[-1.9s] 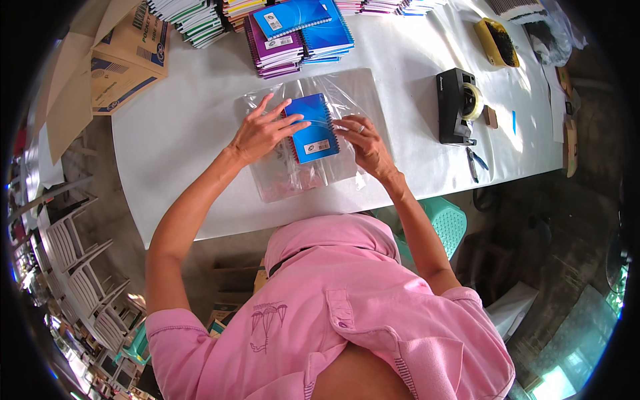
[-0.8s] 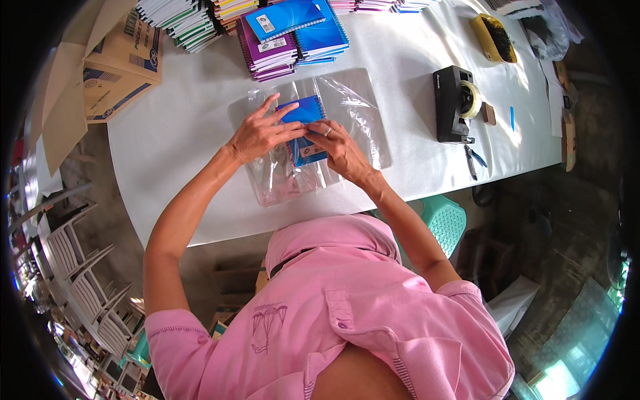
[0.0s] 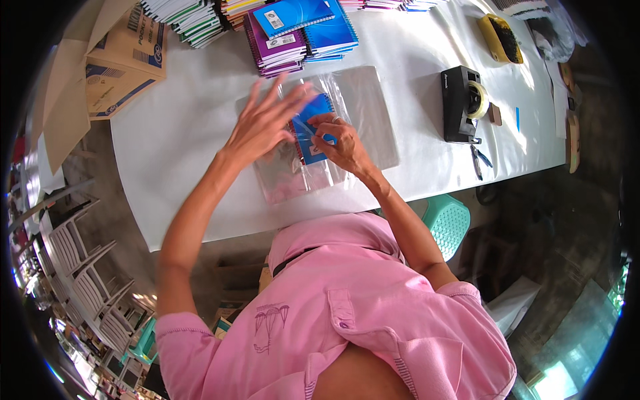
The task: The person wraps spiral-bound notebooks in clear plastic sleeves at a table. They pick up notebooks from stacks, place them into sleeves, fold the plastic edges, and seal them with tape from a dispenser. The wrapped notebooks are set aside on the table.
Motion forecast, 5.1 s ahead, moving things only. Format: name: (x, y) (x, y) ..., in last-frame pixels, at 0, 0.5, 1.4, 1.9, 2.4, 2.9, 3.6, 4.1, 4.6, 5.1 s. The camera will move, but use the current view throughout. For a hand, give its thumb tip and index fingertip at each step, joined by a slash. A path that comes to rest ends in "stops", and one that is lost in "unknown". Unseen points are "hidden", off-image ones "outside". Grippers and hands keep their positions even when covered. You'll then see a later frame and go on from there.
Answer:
left hand: (289, 130)/(300, 94) (306, 117)/(325, 111) (292, 129)/(313, 113) (296, 122)/(317, 114) (304, 118)/(321, 91) (297, 114)/(331, 68) (295, 115)/(318, 64) (305, 117)/(318, 61) (303, 105)/(288, 64) (308, 164)/(292, 135)
right hand: (314, 139)/(317, 140) (329, 154)/(309, 146) (324, 143)/(319, 137) (343, 143)/(313, 139) (344, 147)/(316, 136) (480, 135)/(481, 133) (473, 150)/(481, 151) (309, 127)/(318, 114) (317, 129)/(340, 114) (326, 156)/(343, 108)

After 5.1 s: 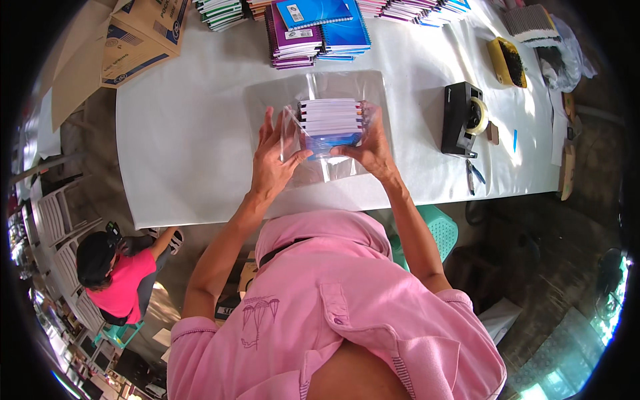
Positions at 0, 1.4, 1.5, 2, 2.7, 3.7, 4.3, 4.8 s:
bundle of spiral notebooks with blue and purple covers: (331, 126) (328, 130) (329, 129) (331, 133) (330, 130) (336, 132) (328, 120) (290, 121)
clear plastic wrapping sheet: (329, 126) (328, 129) (329, 128) (331, 131) (330, 130) (336, 132) (330, 126) (308, 121)
left hand: (310, 155)/(299, 125) (318, 139)/(324, 120) (321, 133)/(323, 107) (311, 141)/(325, 114) (300, 147)/(334, 119) (313, 146)/(336, 119) (329, 133)/(343, 80) (269, 119)/(251, 88)
right hand: (329, 149)/(352, 106) (336, 136)/(337, 125) (336, 129)/(341, 119) (340, 129)/(333, 118) (475, 145)/(468, 144) (335, 148)/(329, 161) (327, 156)/(326, 145) (389, 134)/(379, 126)

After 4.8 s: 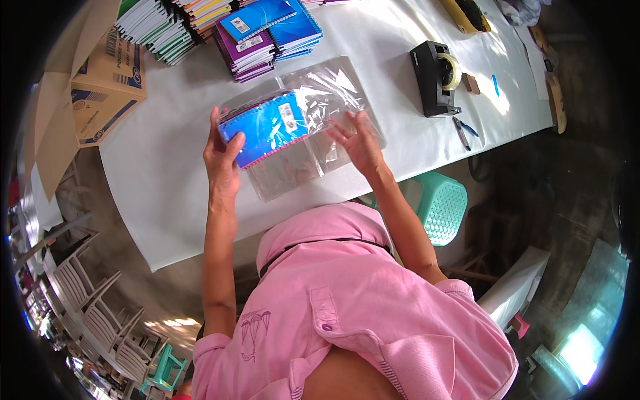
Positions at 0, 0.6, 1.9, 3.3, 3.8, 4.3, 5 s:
bundle of spiral notebooks with blue and purple covers: (263, 129) (296, 127) stops
clear plastic wrapping sheet: (280, 124) (296, 127) (296, 132) (298, 124) stops
left hand: (241, 134)/(218, 111) (284, 155)/(245, 107) (287, 143)/(292, 122) (292, 122)/(292, 88) (282, 136)/(297, 116) (271, 145)/(300, 119) (265, 144)/(297, 117)
right hand: (363, 112)/(353, 109) (311, 147)/(318, 102) (302, 158)/(305, 131) (306, 124)/(311, 103) (313, 128)/(302, 119) (455, 105)/(456, 104) (438, 121)/(437, 124)

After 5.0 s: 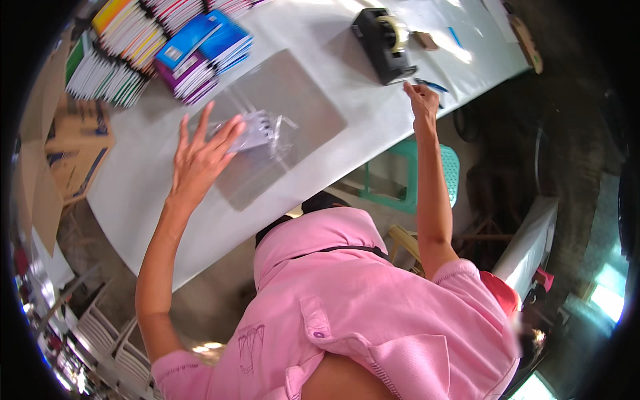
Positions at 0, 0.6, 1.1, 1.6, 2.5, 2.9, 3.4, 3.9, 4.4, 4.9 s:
bundle of spiral notebooks with blue and purple covers: (247, 131) (252, 133) (245, 137) (261, 162) (101, 197) stops
clear plastic wrapping sheet: (247, 131) (252, 133) (245, 137) (262, 164) (101, 197) stops
clear plastic wrapping sheet: hidden hidden hidden (242, 133) (250, 133) (261, 128) (278, 113) (284, 121) (285, 113) (290, 116)
left hand: (221, 157)/(240, 123) (240, 149)/(246, 118) (235, 147)/(234, 108) (191, 136)/(193, 102) (256, 172)/(244, 149) (286, 155)/(274, 128) (264, 126)/(281, 105) (274, 138)/(253, 92) (310, 120)/(310, 90) (332, 132)/(335, 100)
right hand: (396, 85)/(397, 90) (254, 150)/(258, 165) (291, 120)/(276, 146) (280, 160)/(286, 152) (118, 194)/(114, 171) (269, 124)/(255, 111) (303, 110)/(298, 96) (317, 107)/(308, 91) (375, 101)/(391, 91) (366, 70)/(395, 63)

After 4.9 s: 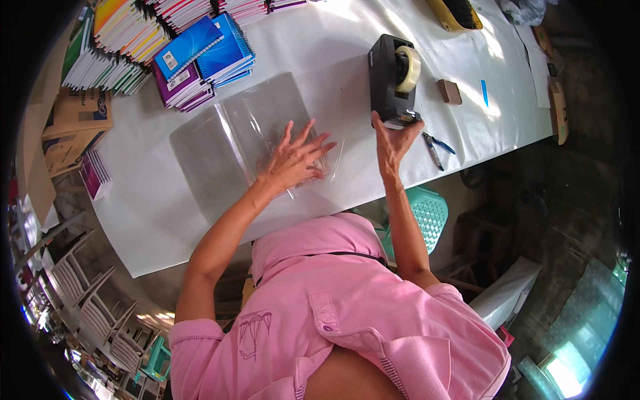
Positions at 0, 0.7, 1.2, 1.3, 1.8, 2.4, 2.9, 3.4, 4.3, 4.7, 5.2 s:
clear plastic wrapping sheet: (282, 145) (274, 145) (270, 136) (275, 135) (275, 135) (275, 135) (275, 135) (110, 176) (268, 134) (284, 144) (275, 144)
black tape dispenser: (394, 81) (360, 74) stops
purple spiral notebook: hidden hidden outside outside (233, 60) (172, 154) (135, 189) (122, 243) (141, 183) (242, 164) (271, 144)
blue spiral notebook: (188, 48) (188, 48) (188, 48) (188, 48) (188, 48) (139, 93) (115, 170) (124, 244) (139, 187) (241, 159) (268, 139)
left hand: (321, 171)/(332, 140) (320, 177)/(334, 156) (303, 182)/(315, 154) (303, 156)/(302, 120) (221, 62)/(241, 50) (149, 152)/(178, 132) (120, 206)/(139, 165) (119, 249)/(118, 238) (129, 193)/(138, 169) (234, 157)/(243, 141) (268, 140)/(276, 127)
right hand: (375, 115)/(409, 113) (347, 128)/(386, 108) outside outside (249, 51)/(239, 38) (169, 88)/(151, 85) (129, 181)/(124, 180) (105, 189)/(109, 174) (283, 144)/(279, 127) (296, 139)/(322, 110) (344, 115)/(388, 105)

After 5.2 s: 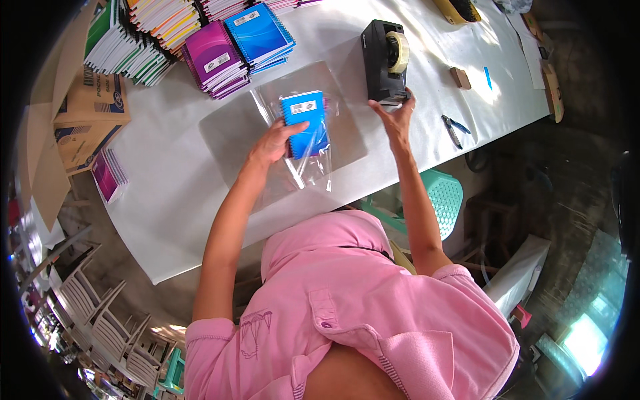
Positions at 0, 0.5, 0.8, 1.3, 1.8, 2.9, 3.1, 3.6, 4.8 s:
blue-handled pliers: (455, 125) (455, 125) (455, 125) (376, 174) (358, 187) (349, 118) (343, 120) (354, 126) (354, 126)
purple spiral notebook: (310, 127) (306, 137) (307, 140) (310, 124) (301, 124) (294, 125) (282, 123) hidden hidden
blue spiral notebook: (304, 124) (297, 136) (299, 141) (301, 124) (292, 123) (288, 124) (277, 123) (273, 113) (242, 71)
pink spiral notebook: outside outside outside outside outside outside outside outside (238, 59)
left hand: (306, 124)/(309, 113) (302, 134)/(304, 124) (304, 139)/(306, 128) (308, 120)/(309, 110) (298, 122)/(302, 111) (289, 123)/(295, 111) (277, 120)/(281, 109) (263, 102)/(265, 92) (211, 55)/(231, 50)
right hand: (372, 100)/(409, 90) (340, 106)/(353, 95) (401, 121)/(407, 109) (404, 149)/(412, 140) (360, 178)/(361, 172) (359, 115)/(356, 103) (343, 112)/(349, 101) (303, 49)/(310, 39) (276, 81)/(259, 79)

